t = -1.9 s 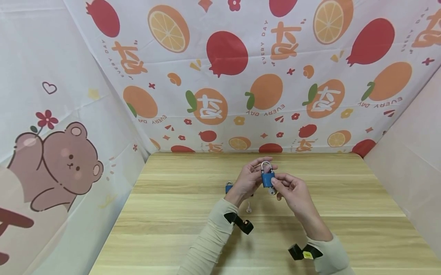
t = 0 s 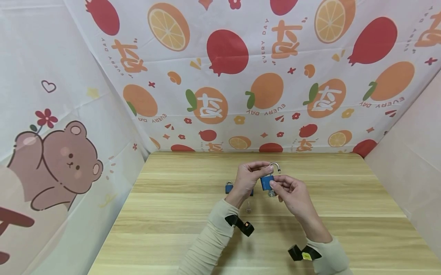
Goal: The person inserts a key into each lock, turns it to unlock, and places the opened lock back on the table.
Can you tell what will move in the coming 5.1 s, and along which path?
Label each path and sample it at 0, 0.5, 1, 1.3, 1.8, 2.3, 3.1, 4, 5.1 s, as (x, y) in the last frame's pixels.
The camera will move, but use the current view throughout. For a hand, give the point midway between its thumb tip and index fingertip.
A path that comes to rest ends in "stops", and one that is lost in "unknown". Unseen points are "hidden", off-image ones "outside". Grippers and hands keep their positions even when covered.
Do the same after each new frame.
large blue padlock with key inserted: (267, 183) (267, 183) (267, 182) (267, 182) (266, 182) (266, 183) (271, 180) (278, 180) (281, 190)
left hand: (261, 167) (260, 167) (260, 166) (260, 166) (260, 166) (260, 167) (260, 168) (267, 182) (270, 192)
right hand: (260, 183) (260, 183) (260, 181) (260, 181) (260, 180) (259, 180) (263, 177) (271, 178) (273, 188)

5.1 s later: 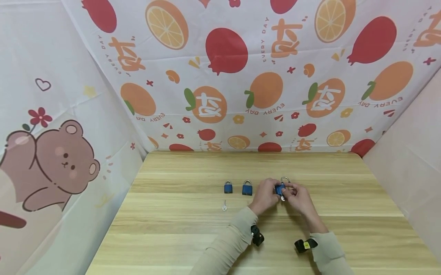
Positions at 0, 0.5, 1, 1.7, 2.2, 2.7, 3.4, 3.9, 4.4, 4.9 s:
left hand: (269, 192) (269, 192) (271, 194) (270, 194) (270, 194) (270, 195) (270, 194) (270, 190) (264, 188) (251, 187)
right hand: (272, 188) (271, 190) (271, 191) (270, 194) (269, 195) (271, 193) (277, 190) (281, 183) (282, 177) (281, 172)

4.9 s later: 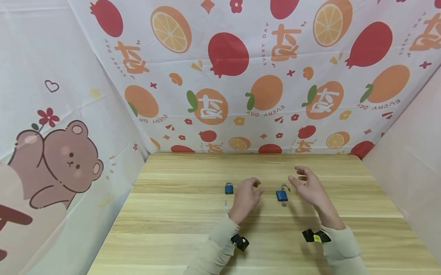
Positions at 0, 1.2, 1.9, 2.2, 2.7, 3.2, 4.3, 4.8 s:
left hand: (252, 187) (236, 205) (236, 211) (234, 210) (232, 206) (234, 207) (234, 207) (230, 202)

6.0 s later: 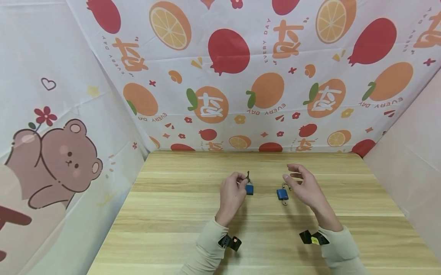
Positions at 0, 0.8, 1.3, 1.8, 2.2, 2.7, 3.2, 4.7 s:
silver key: (248, 177) (254, 173) (256, 173) stops
left hand: (236, 181) (242, 177) (244, 176) stops
right hand: (274, 170) (267, 174) (261, 174) (255, 174) (252, 175) (248, 177) stops

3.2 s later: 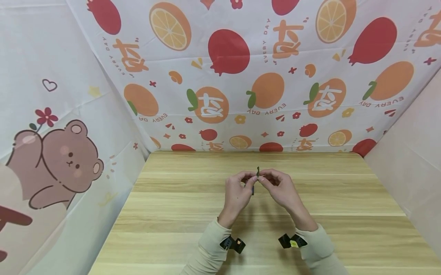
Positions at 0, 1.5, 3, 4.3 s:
silver key: (258, 174) (259, 174) (271, 171) (276, 172)
right hand: (247, 177) (249, 177) (259, 174) (265, 175)

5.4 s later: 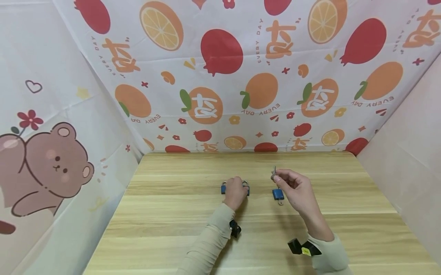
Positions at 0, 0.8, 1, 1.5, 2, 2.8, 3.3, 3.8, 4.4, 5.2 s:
medium blue padlock: (247, 190) (248, 189) (248, 188) (249, 189) (249, 188) (248, 183) (249, 179) (249, 177) (251, 172) (254, 170)
left hand: (234, 190) (235, 192) (236, 192) (235, 190) (237, 191) (238, 183) (237, 176) (237, 174) (239, 169) (241, 166)

